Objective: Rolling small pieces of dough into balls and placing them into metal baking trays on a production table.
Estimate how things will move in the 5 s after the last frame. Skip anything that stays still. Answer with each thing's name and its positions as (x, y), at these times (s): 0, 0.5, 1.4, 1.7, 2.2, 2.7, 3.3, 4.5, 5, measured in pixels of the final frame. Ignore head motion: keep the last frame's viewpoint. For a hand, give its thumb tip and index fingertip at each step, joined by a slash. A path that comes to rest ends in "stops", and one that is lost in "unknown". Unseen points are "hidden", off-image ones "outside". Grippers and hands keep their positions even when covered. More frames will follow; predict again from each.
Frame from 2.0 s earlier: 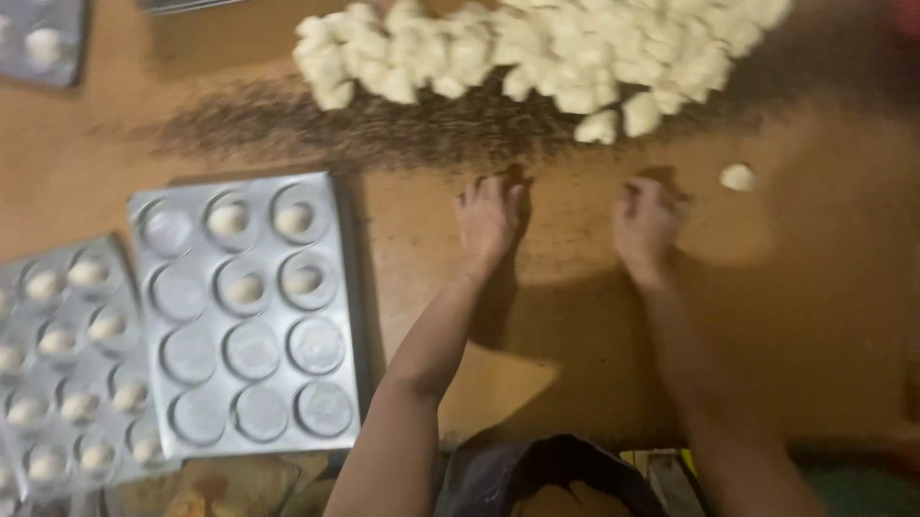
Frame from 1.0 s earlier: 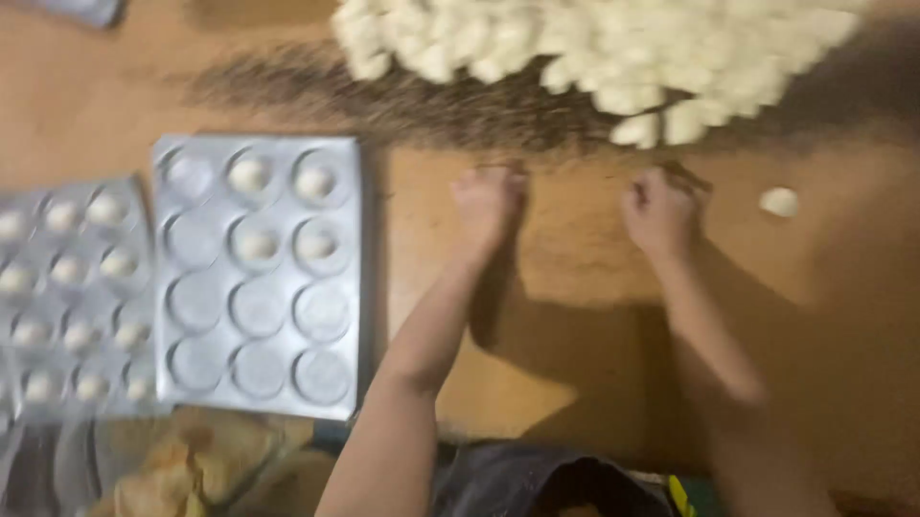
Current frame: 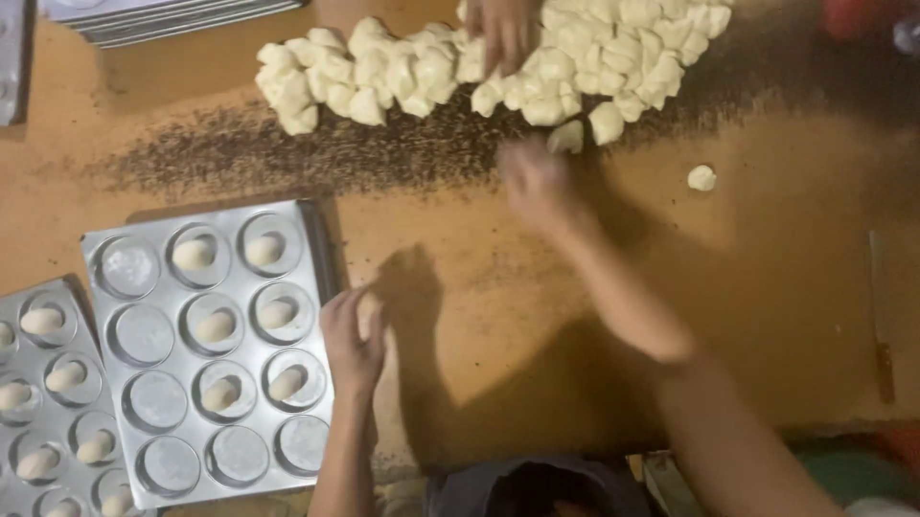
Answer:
small dough ball: hidden hidden (474, 318) hidden hidden hidden hidden hidden (234, 461)
small dough ball: hidden (614, 123) (605, 314) hidden hidden hidden hidden (289, 466) (300, 452)
left hand: (377, 314)/(364, 296) (568, 69)/(579, 49) (474, 315)/(468, 315) (474, 248)/(460, 225) (547, 315)/(552, 311) (478, 266)/(468, 241) (491, 212)/(477, 209) (256, 449)/(229, 448) (458, 242)/(452, 224)
right hand: (512, 175)/(509, 171) (626, 103)/(628, 100) (596, 306)/(603, 301) (562, 227)/(579, 222) (544, 301)/(559, 297) (596, 240)/(609, 239) (566, 192)/(570, 180) (297, 464)/(302, 452) (539, 156)/(560, 125)

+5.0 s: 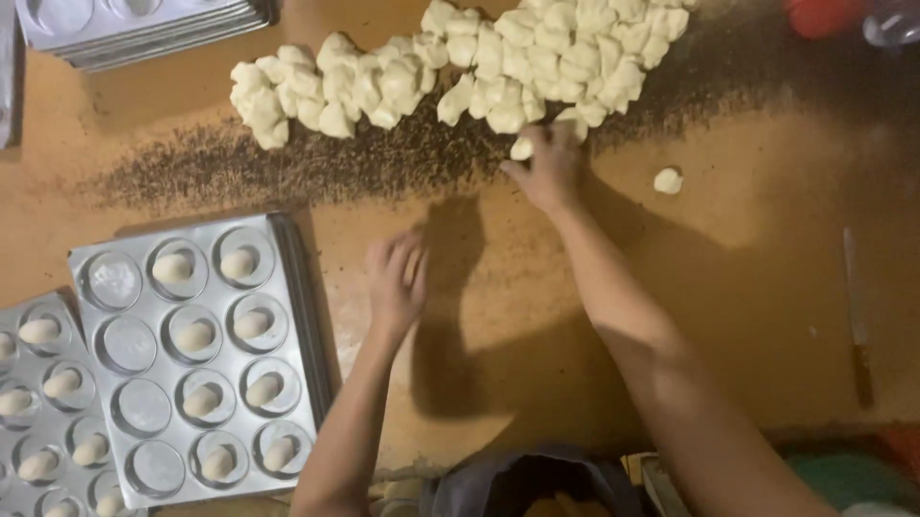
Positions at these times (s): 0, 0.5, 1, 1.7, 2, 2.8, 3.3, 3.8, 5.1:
small dough ball: (454, 101) (451, 210) hidden hidden hidden (353, 294) (129, 343) (120, 354) (120, 354)
small dough ball: (523, 146) (579, 311) hidden hidden hidden (442, 238) (100, 285) (111, 287) (111, 287)
small dough piece: hidden hidden hidden hidden hidden hidden (309, 126) (391, 198) hidden
left hand: (422, 253)/(415, 235) (456, 213)/(444, 199) (447, 287)/(438, 286) (420, 297)/(419, 284) (419, 241)/(408, 235) (350, 303)/(345, 281) (136, 333)/(106, 334) (235, 122)/(216, 105) (460, 316)/(448, 302)
right hand: (505, 164)/(524, 133) (569, 314)/(580, 297) (512, 253)/(526, 250) (548, 278)/(553, 270) (509, 217)/(515, 210) (445, 248)/(438, 219) (116, 285)/(106, 264) (399, 215)/(399, 189) (525, 292)/(529, 294)

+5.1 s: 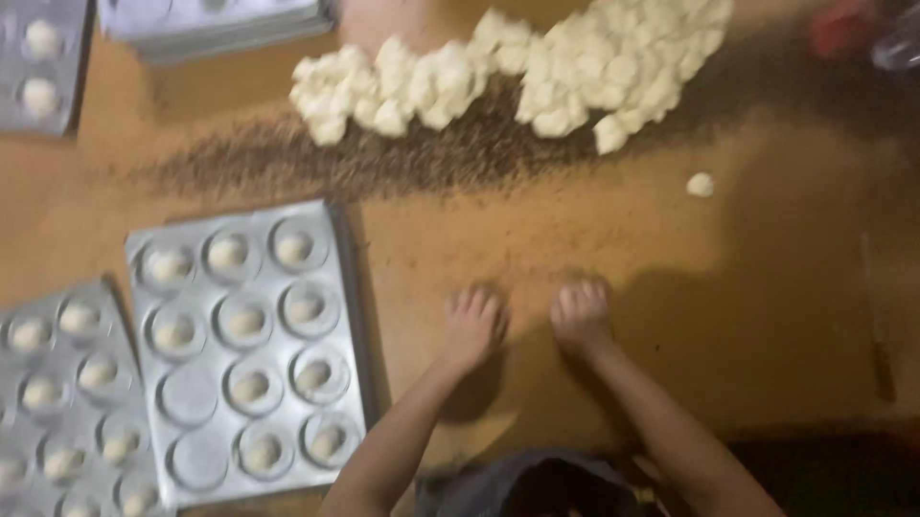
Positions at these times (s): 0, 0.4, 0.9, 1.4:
left hand: (503, 305)/(490, 293) (504, 202)/(495, 201) (486, 200)/(480, 199) (467, 205)/(457, 206)
right hand: (566, 282)/(570, 285) (571, 210)/(578, 200) (577, 206)/(582, 198) (584, 203)/(589, 190)

